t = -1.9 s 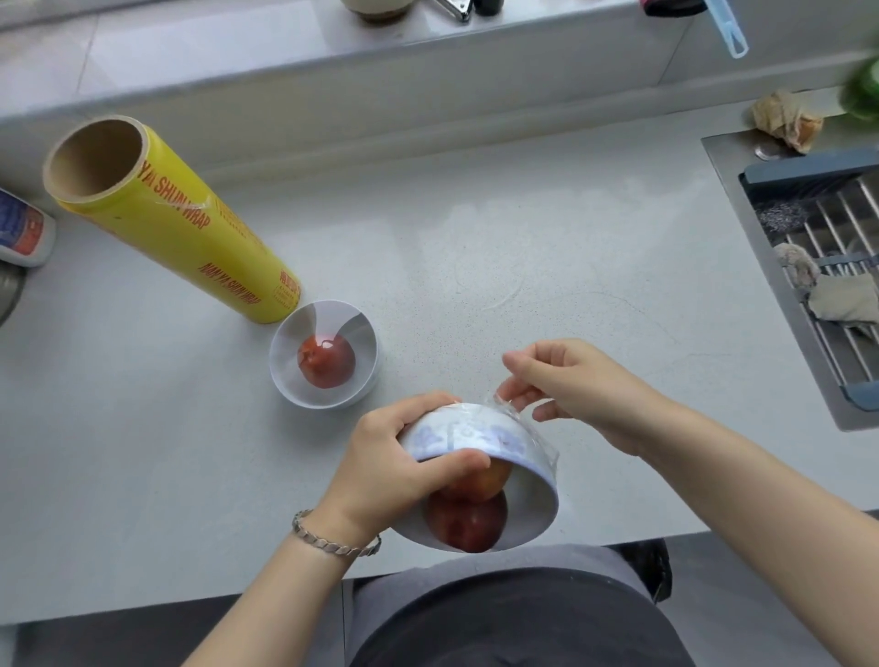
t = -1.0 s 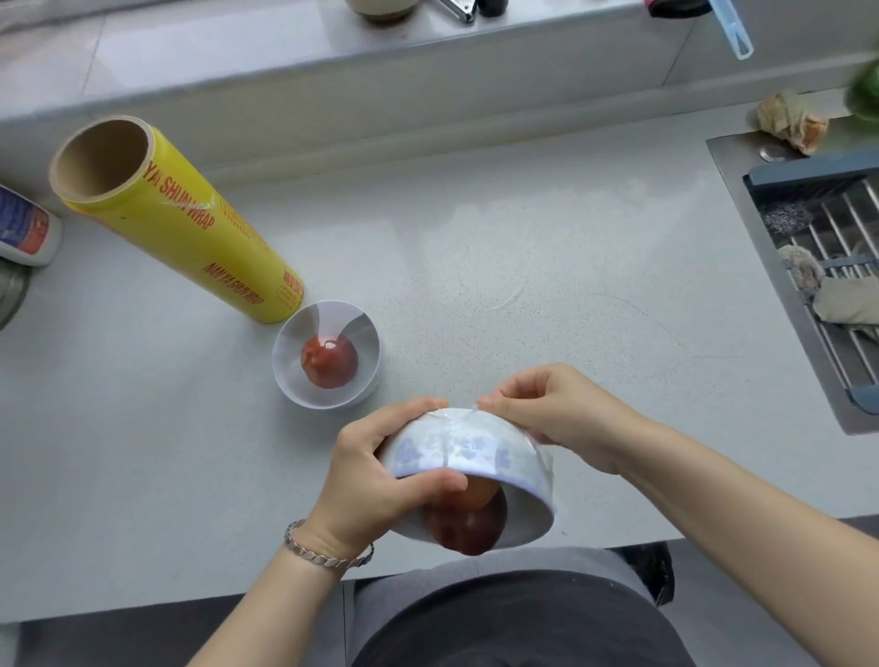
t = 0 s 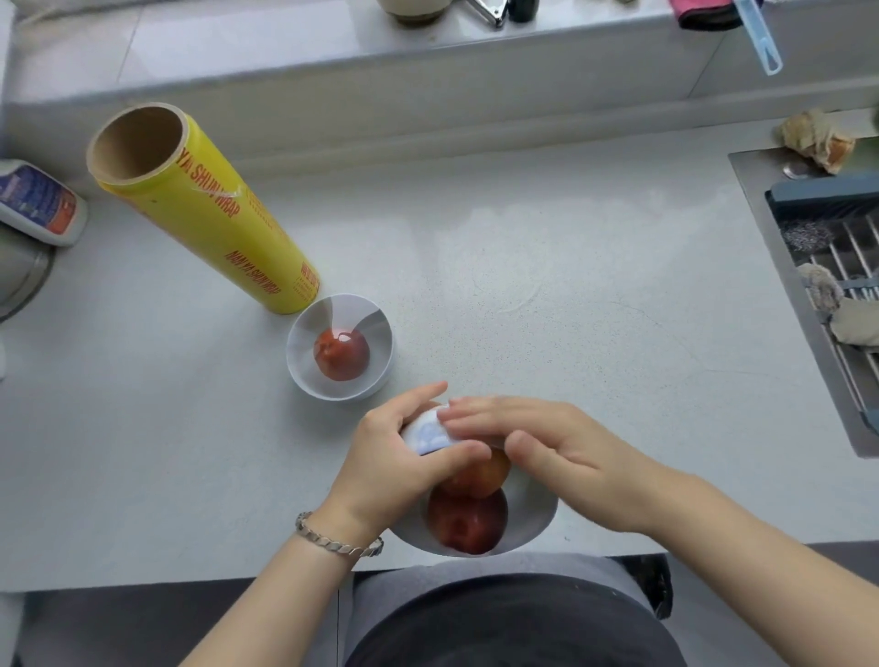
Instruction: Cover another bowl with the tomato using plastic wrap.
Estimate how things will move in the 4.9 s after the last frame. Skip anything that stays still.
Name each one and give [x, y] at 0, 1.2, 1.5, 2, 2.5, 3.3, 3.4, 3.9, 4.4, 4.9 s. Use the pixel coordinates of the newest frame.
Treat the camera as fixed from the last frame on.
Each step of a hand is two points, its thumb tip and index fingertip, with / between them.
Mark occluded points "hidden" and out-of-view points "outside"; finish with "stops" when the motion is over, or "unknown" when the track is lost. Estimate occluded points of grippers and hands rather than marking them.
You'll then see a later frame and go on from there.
blue-patterned white bowl with two red fruits: [472, 481] [497, 477] [493, 482] [488, 489] [489, 482] [490, 477] [489, 475] [482, 485] [481, 487] [493, 486]
clear plastic wrap sheet: [477, 457] [507, 446] [506, 449] [499, 459] [495, 452] [497, 443] [497, 441] [499, 443] [501, 445] [501, 454]
left hand: [485, 459]/[458, 382] [482, 420]/[484, 410] [492, 445]/[478, 415] [488, 455]/[481, 420] [482, 442]/[471, 406] [470, 423]/[477, 403] [469, 424]/[474, 402] [474, 432]/[470, 410] [473, 433]/[477, 417] [482, 433]/[478, 406]
right hand: [499, 415]/[440, 420] [499, 410]/[493, 394] [491, 388]/[495, 407] [486, 414]/[504, 425] [487, 432]/[452, 402] [510, 438]/[488, 399] [503, 430]/[484, 393] [491, 387]/[510, 400] [504, 392]/[524, 399] [477, 387]/[487, 399]

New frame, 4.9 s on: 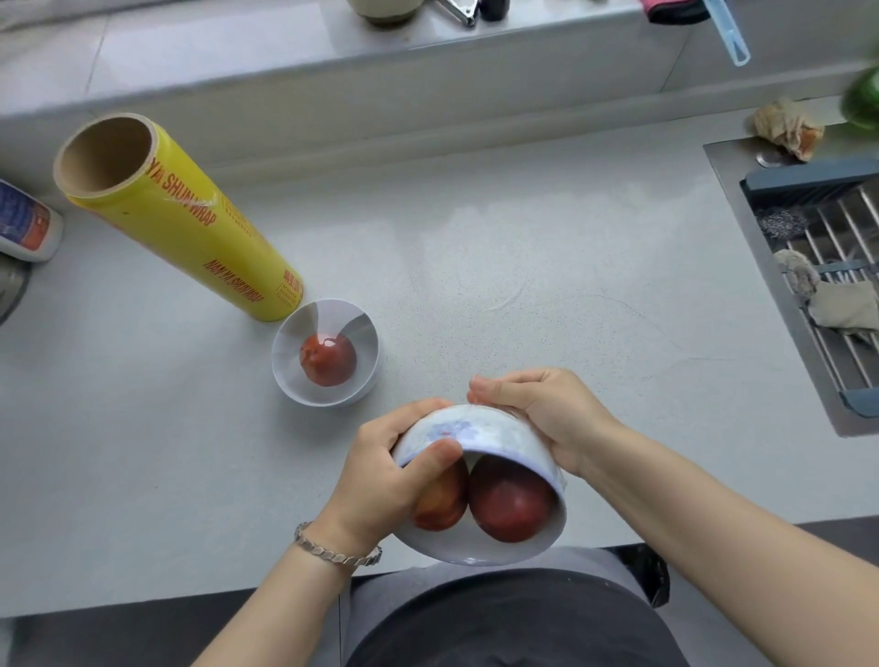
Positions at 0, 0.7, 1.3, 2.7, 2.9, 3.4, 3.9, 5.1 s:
blue-patterned white bowl with two red fruits: [479, 484] [468, 477] [465, 487] [481, 476] [479, 479] [480, 485] [483, 492] [477, 455]
clear plastic wrap sheet: [488, 452] [474, 449] [471, 458] [491, 444] [489, 447] [492, 452] [491, 462] [480, 431]
left hand: [466, 432]/[463, 405] [454, 434]/[455, 403] [444, 431]/[452, 411] [471, 431]/[465, 405] [479, 444]/[469, 407] [484, 458]/[472, 416] [472, 462]/[467, 417] [425, 391]/[447, 386]
right hand: [462, 386]/[472, 398] [472, 462]/[449, 403] [485, 407]/[452, 383] [479, 399]/[486, 406] [477, 389]/[487, 415] [486, 405]/[511, 429] [469, 395]/[490, 417] [519, 427]/[486, 413]

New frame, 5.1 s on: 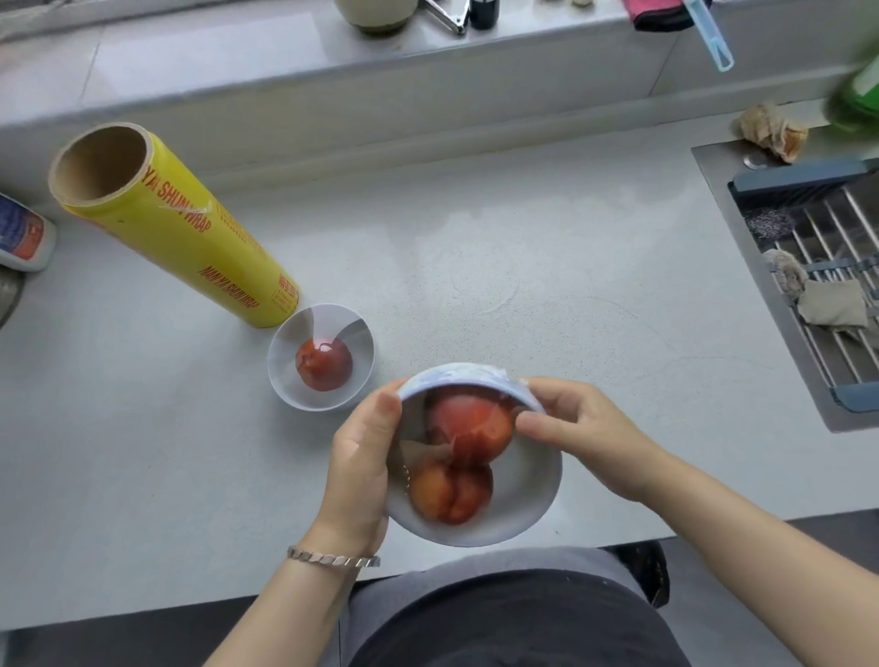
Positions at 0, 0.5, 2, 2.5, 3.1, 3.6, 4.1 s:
blue-patterned white bowl with two red fruits: [472, 455] [473, 475] [481, 486] [479, 491] [465, 465] [471, 478] [479, 454]
clear plastic wrap sheet: [475, 430] [476, 445] [481, 454] [481, 462] [465, 436] [471, 454] [479, 447]
left hand: [420, 392]/[442, 388] [445, 402]/[456, 399] [471, 439]/[478, 407] [460, 445]/[462, 414] [443, 406]/[447, 386] [464, 420]/[461, 401] [432, 368]/[428, 410]
right hand: [513, 426]/[481, 414] [497, 406]/[475, 391] [462, 364]/[473, 386] [502, 380]/[512, 386] [580, 344]/[485, 356] [460, 391]/[425, 399] [512, 370]/[475, 401]

